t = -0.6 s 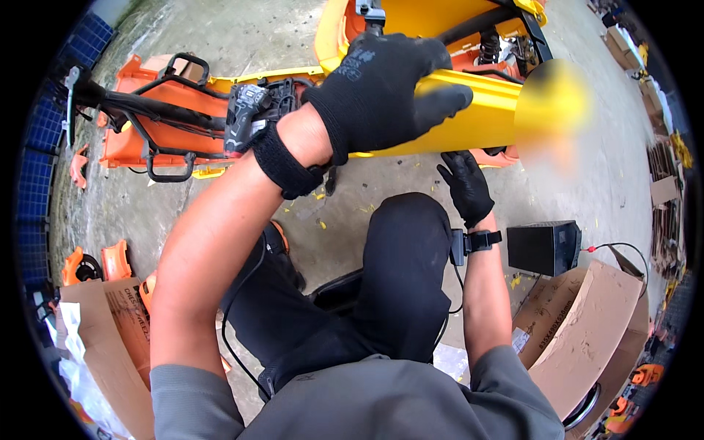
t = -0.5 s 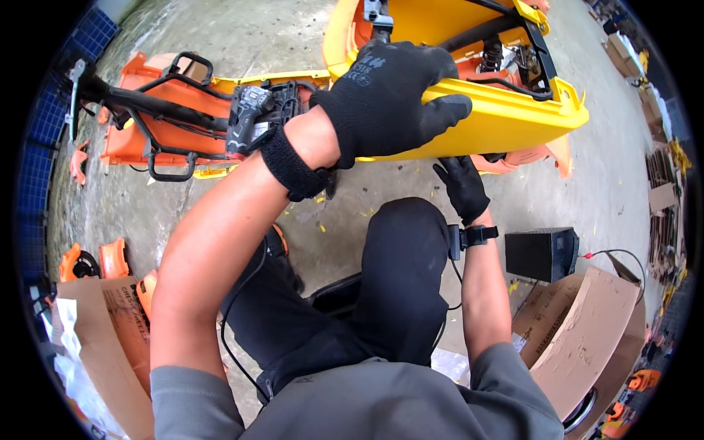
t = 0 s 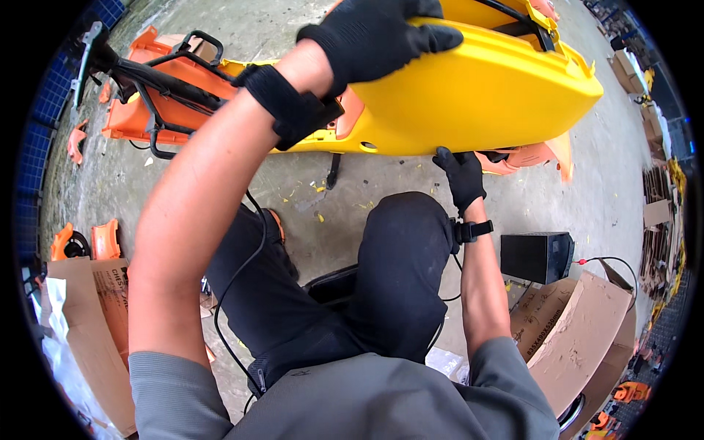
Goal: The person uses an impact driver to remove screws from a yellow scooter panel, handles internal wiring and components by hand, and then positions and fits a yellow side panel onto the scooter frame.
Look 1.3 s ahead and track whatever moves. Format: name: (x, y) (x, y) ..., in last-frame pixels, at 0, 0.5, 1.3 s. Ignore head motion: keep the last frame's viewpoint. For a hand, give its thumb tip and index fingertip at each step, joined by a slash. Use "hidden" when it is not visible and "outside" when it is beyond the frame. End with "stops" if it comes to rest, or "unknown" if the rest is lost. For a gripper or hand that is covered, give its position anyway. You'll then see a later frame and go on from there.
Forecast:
yellow scooter body panel: (456, 90) (452, 72) (447, 67)
left hand: (453, 38)/(430, 31) outside/(397, 3) outside
right hand: (441, 151)/(444, 140) (480, 135)/(488, 144) (499, 117)/(511, 103)

